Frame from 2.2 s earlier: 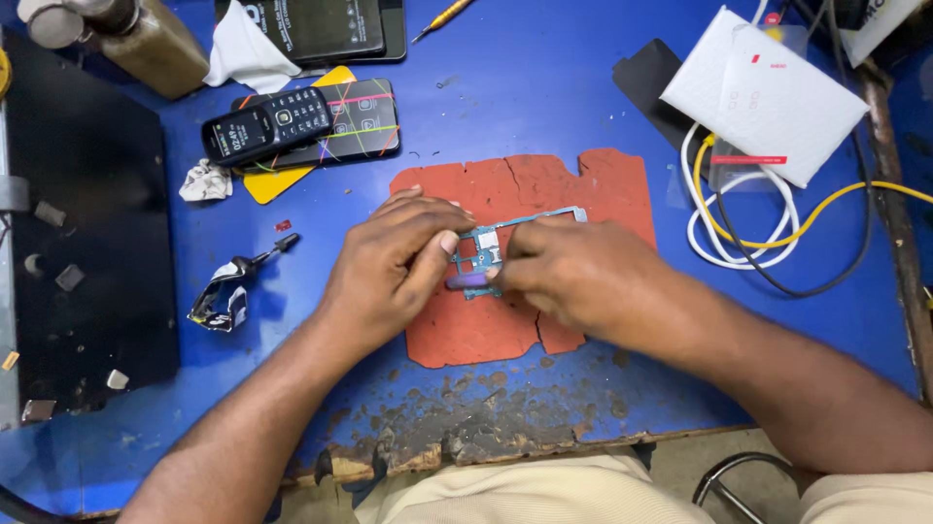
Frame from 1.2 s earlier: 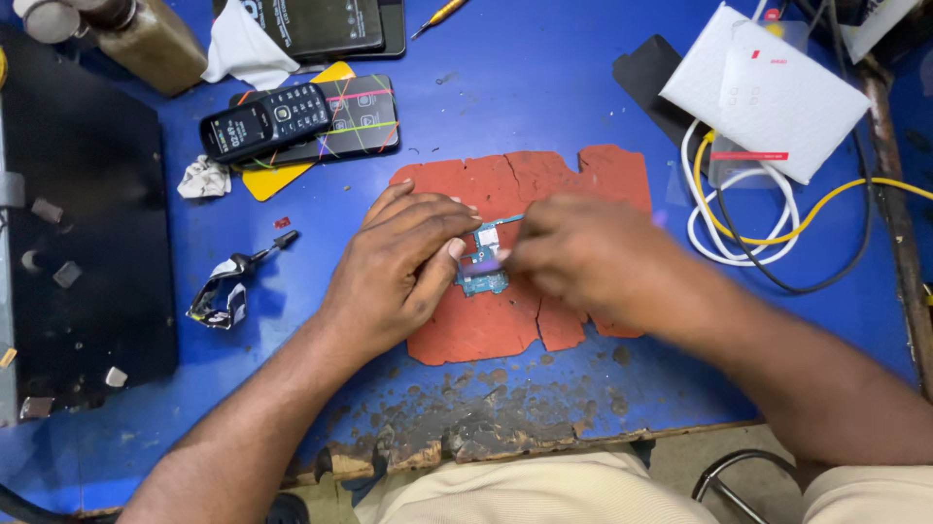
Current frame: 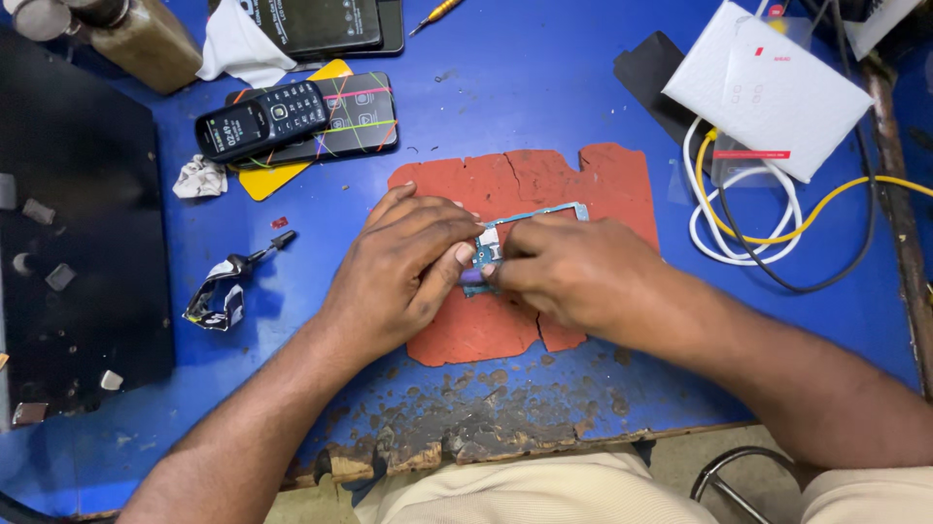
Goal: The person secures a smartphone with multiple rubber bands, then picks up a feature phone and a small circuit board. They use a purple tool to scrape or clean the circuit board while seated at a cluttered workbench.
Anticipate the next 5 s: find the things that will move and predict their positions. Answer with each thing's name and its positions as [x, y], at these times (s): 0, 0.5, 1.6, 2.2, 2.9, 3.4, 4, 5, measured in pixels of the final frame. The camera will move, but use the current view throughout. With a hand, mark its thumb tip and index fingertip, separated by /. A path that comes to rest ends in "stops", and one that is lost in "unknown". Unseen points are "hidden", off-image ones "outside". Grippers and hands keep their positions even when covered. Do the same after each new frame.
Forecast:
purple cleaning brush: [472, 277] [487, 264] [497, 263] [489, 268] [474, 274] stops

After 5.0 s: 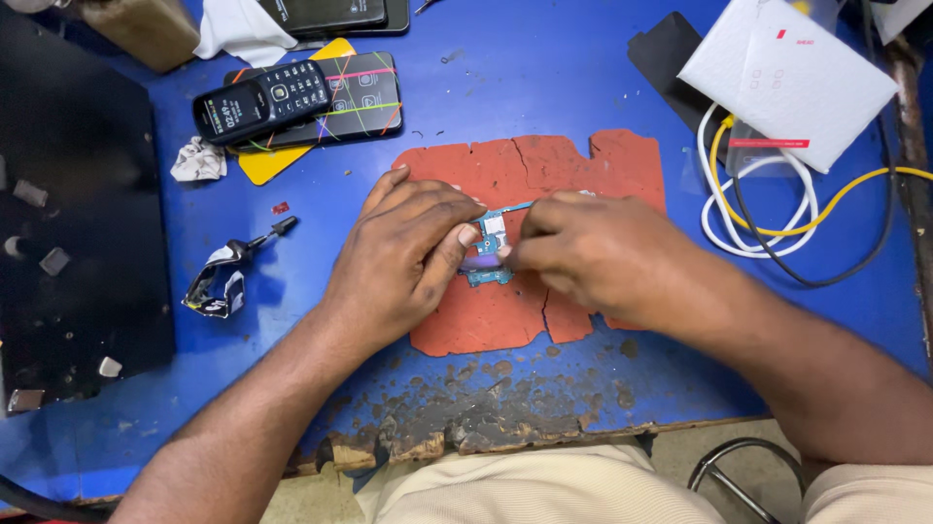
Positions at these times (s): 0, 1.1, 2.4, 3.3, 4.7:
purple cleaning brush: [484, 262] [500, 256] [484, 261] [482, 263] [512, 253]

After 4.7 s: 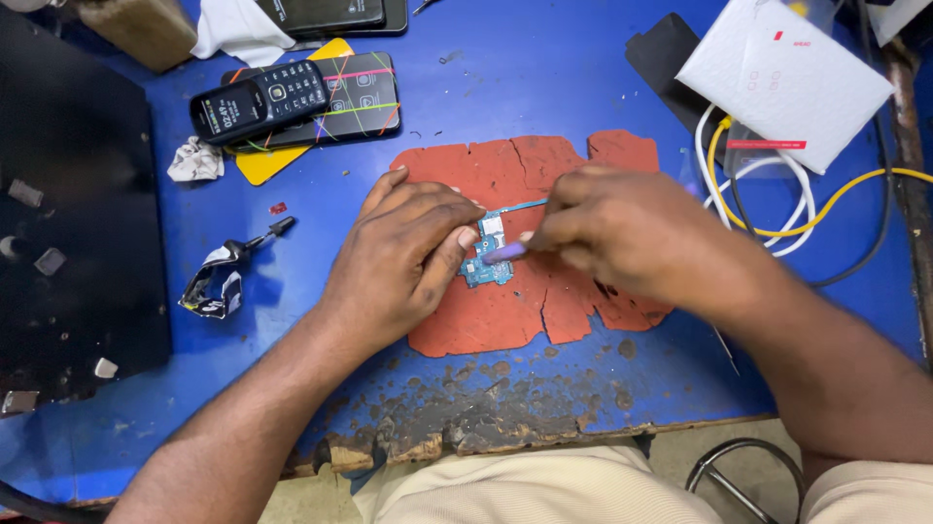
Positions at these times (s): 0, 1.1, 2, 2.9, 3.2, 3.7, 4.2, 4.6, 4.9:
purple cleaning brush: [507, 253] [496, 265] [490, 270] [479, 264] [478, 265] [508, 254] [497, 265] [512, 256] [514, 256]

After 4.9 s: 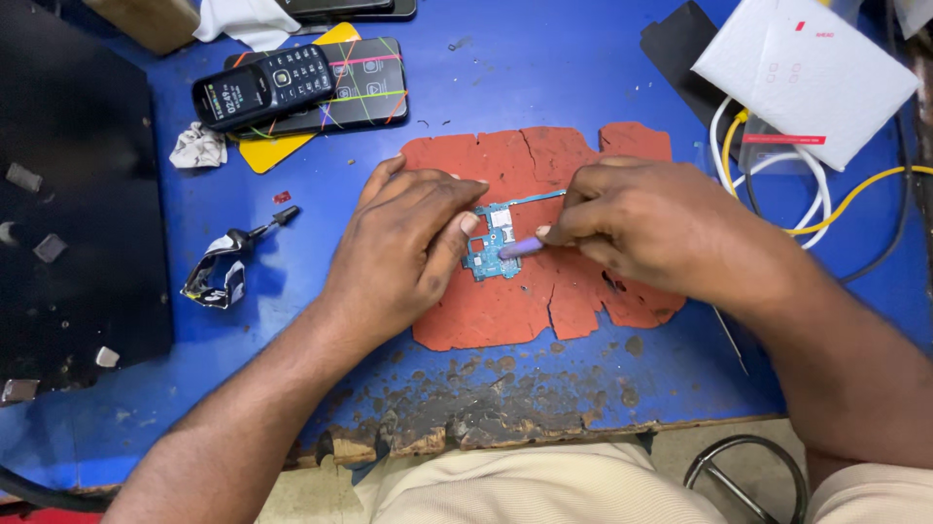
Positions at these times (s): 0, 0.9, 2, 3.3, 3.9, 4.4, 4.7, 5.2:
purple cleaning brush: [522, 247] [508, 255] [476, 268] [483, 260] [481, 260] [493, 253] stops
left hand: [467, 221]/[477, 193] [468, 223]/[477, 195] [469, 225]/[479, 196] [465, 226]/[478, 195] [434, 241]/[479, 194] stops

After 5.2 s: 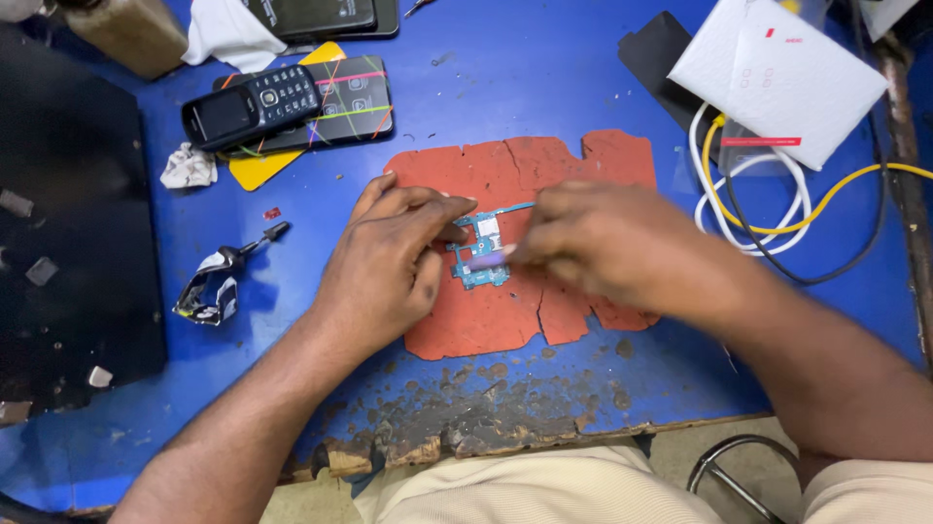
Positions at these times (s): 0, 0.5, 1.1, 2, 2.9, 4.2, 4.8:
purple cleaning brush: [488, 261] [465, 268] [467, 270] [474, 270] [478, 268] [465, 277] [476, 266]

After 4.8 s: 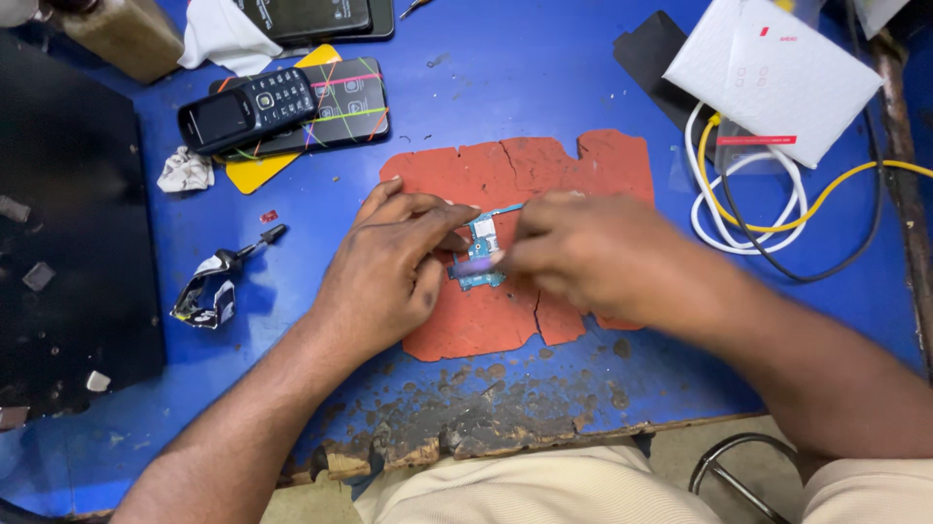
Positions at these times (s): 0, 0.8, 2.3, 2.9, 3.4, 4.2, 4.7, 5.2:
purple cleaning brush: [474, 266] [495, 257] [487, 260] [473, 263] [472, 267] [492, 258] [474, 266] [472, 263]

